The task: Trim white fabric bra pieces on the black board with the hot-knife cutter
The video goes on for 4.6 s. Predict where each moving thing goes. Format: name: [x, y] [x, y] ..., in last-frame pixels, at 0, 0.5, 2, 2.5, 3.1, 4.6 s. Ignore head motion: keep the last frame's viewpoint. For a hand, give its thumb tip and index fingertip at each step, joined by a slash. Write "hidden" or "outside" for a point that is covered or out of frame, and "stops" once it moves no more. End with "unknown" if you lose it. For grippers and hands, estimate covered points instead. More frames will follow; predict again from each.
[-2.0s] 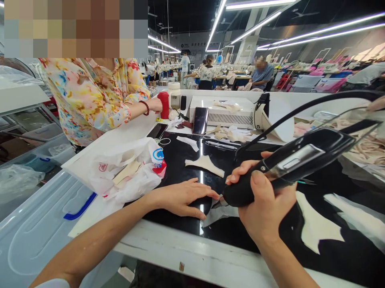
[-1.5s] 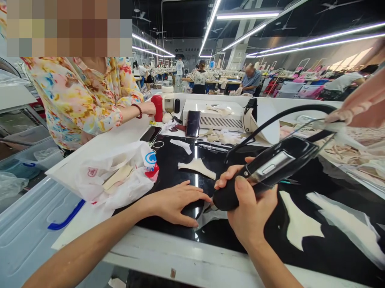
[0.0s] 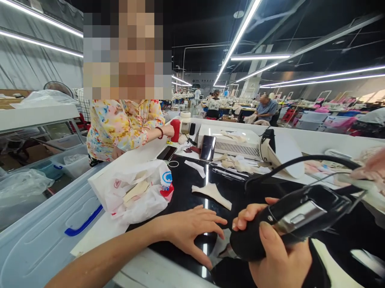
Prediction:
black hot-knife cutter: [292, 220] [330, 222] [318, 217] [312, 216] [315, 222] [326, 238]
sheer white fabric piece: [220, 246] [226, 239] [224, 243] [225, 243] [225, 245] [225, 248]
left hand: [215, 276]/[230, 243] [196, 210]/[211, 216] [222, 282]/[238, 250] [221, 282]/[239, 251] [222, 285]/[238, 253] [224, 285]/[237, 253]
right hand: [257, 217]/[270, 205] [289, 211]/[309, 204] [275, 208]/[293, 209] [271, 210]/[289, 212] [271, 215]/[289, 206] [276, 235]/[289, 218]

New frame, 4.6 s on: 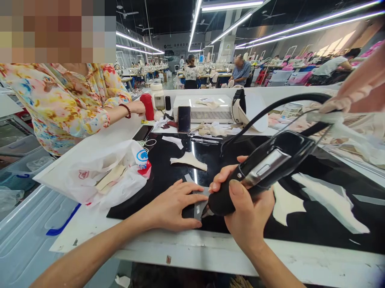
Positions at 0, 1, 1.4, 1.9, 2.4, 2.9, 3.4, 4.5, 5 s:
black hot-knife cutter: [265, 170] [272, 168] [287, 155] [264, 164] [277, 169] [271, 160] [271, 164] [265, 172] [296, 166]
sheer white fabric piece: [200, 202] [205, 196] [211, 208] [209, 210] [210, 208] [210, 202] [208, 202] [207, 204] [211, 204]
left hand: [200, 228]/[210, 202] [195, 202]/[203, 196] [206, 215]/[213, 215] [205, 227]/[215, 211] [205, 227]/[215, 210] [204, 227]/[215, 215] [203, 228]/[216, 212] [203, 229]/[216, 216] [205, 229]/[210, 219]
right hand: [228, 179]/[241, 162] [239, 171]/[252, 158] [257, 156]/[274, 149] [231, 172]/[246, 158] [241, 176]/[255, 162] [240, 163]/[255, 148] [238, 170]/[252, 156] [235, 178]/[248, 164] [254, 169]/[267, 155]

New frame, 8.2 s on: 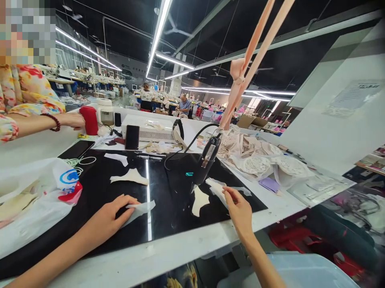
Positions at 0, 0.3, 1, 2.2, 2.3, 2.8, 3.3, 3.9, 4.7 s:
sheer white fabric piece: [140, 210] [138, 214] [132, 183] [135, 176] [135, 177] hidden hidden hidden hidden
left hand: [135, 208]/[138, 208] [135, 211]/[138, 211] [128, 187]/[129, 174] [129, 173]/[131, 175] [130, 172]/[132, 172] [147, 200]/[150, 198] [149, 209]/[153, 209] [148, 209]/[153, 209] [163, 219]/[172, 221]
right hand: [226, 191]/[223, 190] [186, 211]/[183, 199] [139, 184]/[140, 186] [136, 193]/[132, 192] [146, 210]/[141, 210] [250, 200]/[245, 200] [210, 206]/[208, 205] [204, 202]/[202, 211] [212, 188]/[210, 193]

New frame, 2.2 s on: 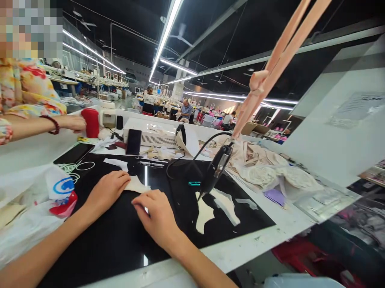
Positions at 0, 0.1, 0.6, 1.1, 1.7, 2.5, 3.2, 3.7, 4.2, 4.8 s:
sheer white fabric piece: hidden hidden hidden hidden hidden [212, 202] [235, 181] [192, 250] [155, 252] [142, 257]
left hand: [128, 181]/[131, 182] [129, 180]/[132, 180] [147, 214]/[150, 210] [149, 224]/[154, 223] [148, 224]/[153, 224] [165, 237]/[174, 239] [205, 253]/[208, 236] [188, 232]/[188, 238] [154, 242]/[151, 242] [139, 244]/[133, 247]
right hand: [136, 205]/[131, 204] [146, 226]/[141, 226] [258, 215]/[252, 214] [216, 222]/[212, 219] [209, 217]/[206, 226] [218, 201]/[215, 205] [254, 185]/[247, 186] [220, 238]/[199, 243] [173, 248]/[170, 241] [163, 261]/[161, 256]

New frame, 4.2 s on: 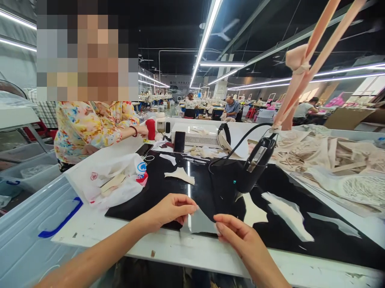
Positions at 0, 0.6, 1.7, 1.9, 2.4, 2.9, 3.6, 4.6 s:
sheer white fabric piece: [201, 222] [191, 222] [190, 207] [193, 205] stops
sheer white fabric piece: hidden hidden hidden hidden [281, 204] [282, 208] [293, 202] [217, 227]
left hand: [200, 210]/[197, 213] [189, 210]/[184, 212] [187, 206]/[185, 213] [184, 206]/[183, 213] [182, 203]/[184, 205] [181, 203]/[183, 205] [181, 204]/[183, 205] [221, 240]/[216, 229]
right hand: [217, 222]/[214, 220] [208, 228]/[206, 227] [203, 212]/[199, 213] [209, 213]/[206, 210] [287, 211]/[290, 210] [288, 209]/[290, 207] [316, 195]/[311, 195] [217, 221]/[220, 234]

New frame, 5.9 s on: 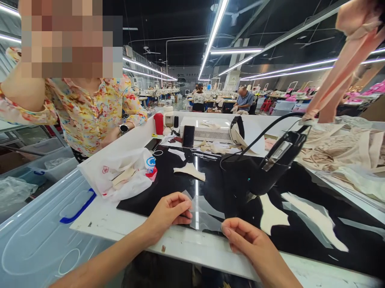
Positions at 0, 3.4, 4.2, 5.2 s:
sheer white fabric piece: [203, 222] [186, 229] [195, 229] [204, 207]
left hand: [194, 202]/[189, 209] [182, 217]/[182, 218] [188, 214]/[189, 217] [201, 201]/[200, 203]

